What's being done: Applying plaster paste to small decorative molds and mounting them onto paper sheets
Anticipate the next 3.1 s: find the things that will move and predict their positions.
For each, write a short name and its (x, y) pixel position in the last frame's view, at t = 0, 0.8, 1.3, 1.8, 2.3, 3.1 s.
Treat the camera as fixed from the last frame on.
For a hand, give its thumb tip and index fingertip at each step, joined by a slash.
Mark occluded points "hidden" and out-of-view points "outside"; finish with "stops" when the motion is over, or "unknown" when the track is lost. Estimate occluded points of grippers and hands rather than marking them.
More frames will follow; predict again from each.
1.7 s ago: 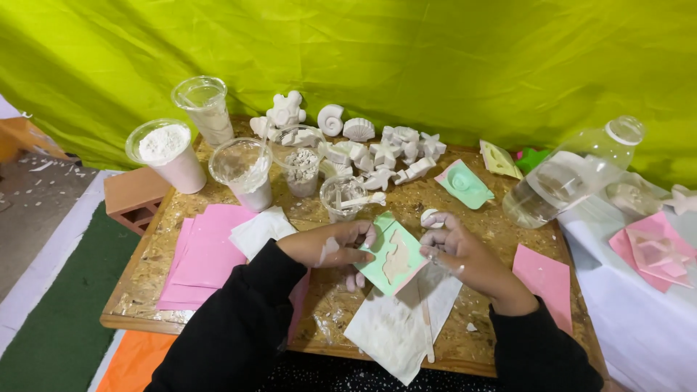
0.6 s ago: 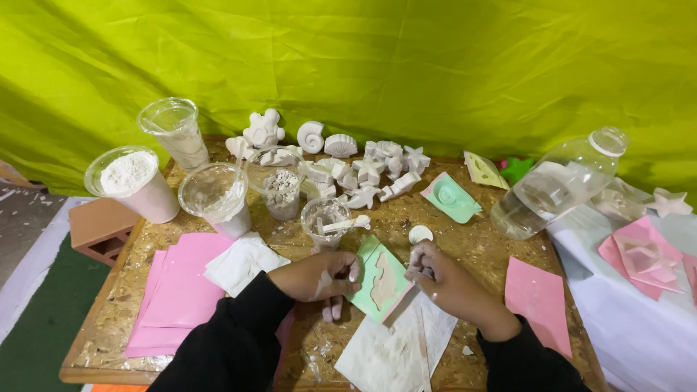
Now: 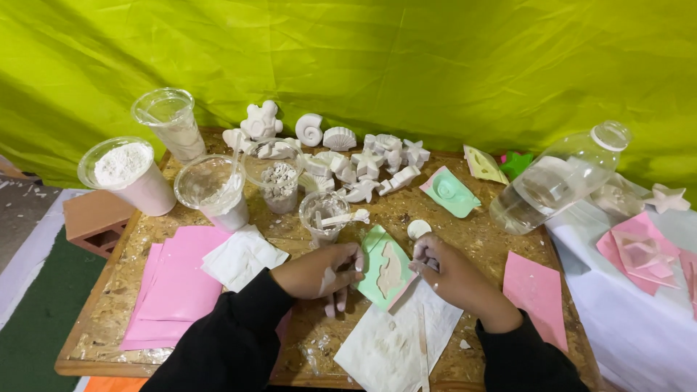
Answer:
stained white paper napkin: (396, 340) (396, 340) (396, 340) (396, 340) (411, 341) (432, 317)
left hand: (357, 275)/(357, 276) (357, 276)/(358, 272) (353, 277)/(352, 276) (357, 282)/(357, 278) (357, 273)/(356, 272) (354, 291)/(353, 287)
right hand: (421, 267)/(417, 254) (432, 261)/(427, 248) (419, 272)/(416, 260) (435, 269)/(426, 254) (425, 370)/(416, 328) (525, 325)/(564, 317)

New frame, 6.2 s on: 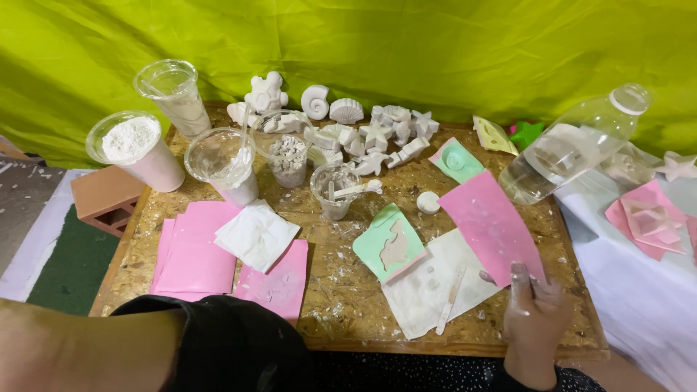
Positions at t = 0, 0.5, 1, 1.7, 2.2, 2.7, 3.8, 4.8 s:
plaster-speckled pink sheet: (491, 228) (444, 292) (474, 231) (479, 231) (478, 227) (486, 225) (529, 186) (502, 202)
right hand: (510, 275)/(502, 283) (496, 322)/(491, 293) (508, 266)/(485, 264) (510, 267)/(496, 271) (509, 263)/(512, 248) (516, 267)/(501, 273) (554, 234)/(562, 215) (528, 242)/(524, 237)

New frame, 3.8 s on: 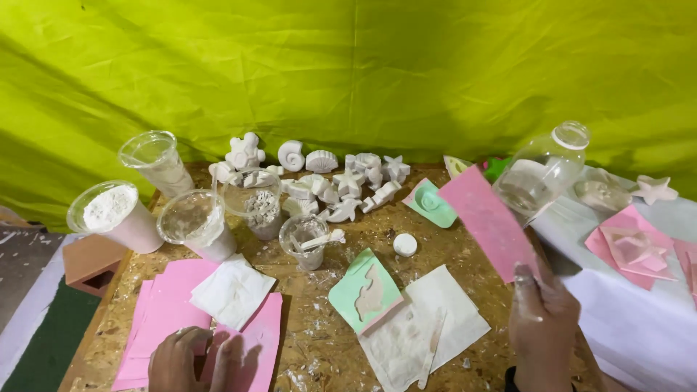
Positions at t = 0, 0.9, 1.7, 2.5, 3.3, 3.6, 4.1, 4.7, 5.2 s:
plaster-speckled pink sheet: (489, 223) (468, 238) (464, 251) outside (468, 267) (461, 288) (463, 376) (477, 249) (413, 381)
left hand: (231, 342)/(209, 334) (343, 307)/(345, 282) (338, 312)/(340, 290) (327, 308)/(341, 294) stops
right hand: (522, 270)/(528, 249) (499, 279)/(496, 274) (504, 290)/(510, 262) (502, 391)/(451, 352) (511, 310)/(514, 301) (507, 326)/(501, 304) (501, 351)/(474, 319) (505, 305)/(505, 281) (471, 371)/(446, 337)

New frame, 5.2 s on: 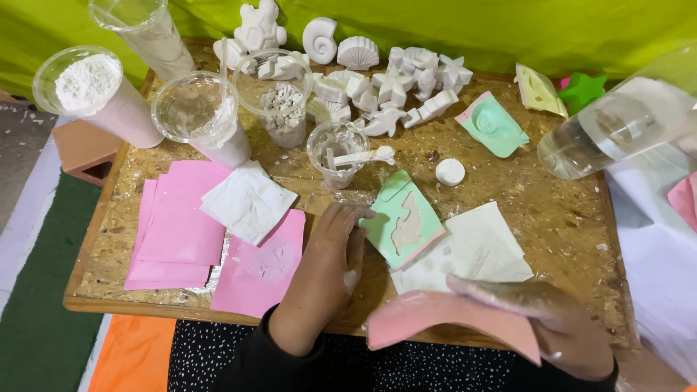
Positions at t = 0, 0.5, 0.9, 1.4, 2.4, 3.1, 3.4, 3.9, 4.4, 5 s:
plaster-speckled pink sheet: (452, 318) (535, 183) (473, 275) (522, 230) (532, 212) (541, 182) (534, 203) (452, 351) (532, 188) (538, 235)
left hand: (358, 232)/(376, 217) (360, 231)/(377, 218) (367, 248)/(372, 209) (365, 240)/(368, 200) (362, 239)/(373, 211) stops
right hand: (521, 317)/(502, 279) (559, 255)/(569, 228) (537, 291)/(516, 284) (550, 274)/(530, 261) (551, 254)/(536, 245) (556, 264)/(559, 267) (542, 254)/(544, 225) (536, 343)/(505, 290) (544, 277)/(573, 264) (553, 266)/(532, 261)

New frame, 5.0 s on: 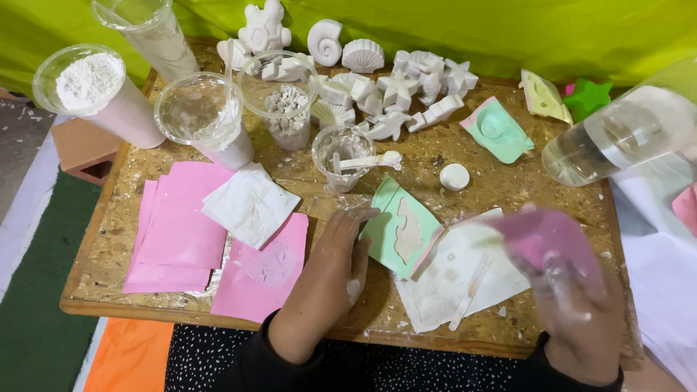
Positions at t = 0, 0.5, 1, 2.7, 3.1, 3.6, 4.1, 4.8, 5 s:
green dolphin mold filled with plaster: (403, 229) (403, 230) (403, 230) (401, 233) (402, 233) (400, 243) (401, 252) stops
plaster-speckled pink sheet: (541, 240) (464, 368) (495, 224) (484, 356) (486, 341) (542, 213) (517, 204) (504, 213) (504, 213)
left hand: (365, 242)/(379, 214) (364, 245)/(380, 215) (366, 241)/(380, 213) (365, 244)/(379, 216) (365, 245)/(380, 217) (374, 264)/(392, 236) (389, 262)/(386, 266) (378, 265)/(363, 206) (378, 263)/(371, 212)
right hand: (556, 270)/(535, 265) (542, 361)/(506, 299) (539, 289)/(541, 246) (566, 322)/(524, 318) (529, 324)/(488, 313) (567, 271)/(569, 271) (549, 267)/(536, 214) (445, 288)/(452, 266) (447, 281)/(460, 258)

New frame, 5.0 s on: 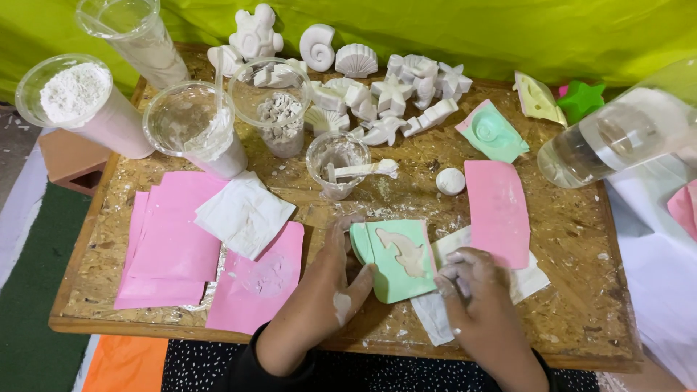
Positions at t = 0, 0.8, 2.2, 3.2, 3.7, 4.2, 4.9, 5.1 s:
plaster-speckled pink sheet: (498, 213) (498, 213) (498, 213) (510, 210) (536, 209) (450, 351) (502, 246) (490, 311)
left hand: (373, 266)/(365, 216) (377, 268)/(364, 215) (373, 262)/(375, 222) (366, 260)/(341, 194) (363, 264)/(343, 194) (367, 263)/(344, 194) (362, 255)/(347, 195) (363, 252)/(345, 202)
right hand: (443, 283)/(456, 259) (442, 280)/(444, 272) (438, 287)/(443, 266) (502, 264)/(502, 213) (566, 261)/(582, 239) (529, 341)/(499, 302) (526, 298)/(527, 271) (516, 286)/(523, 251)

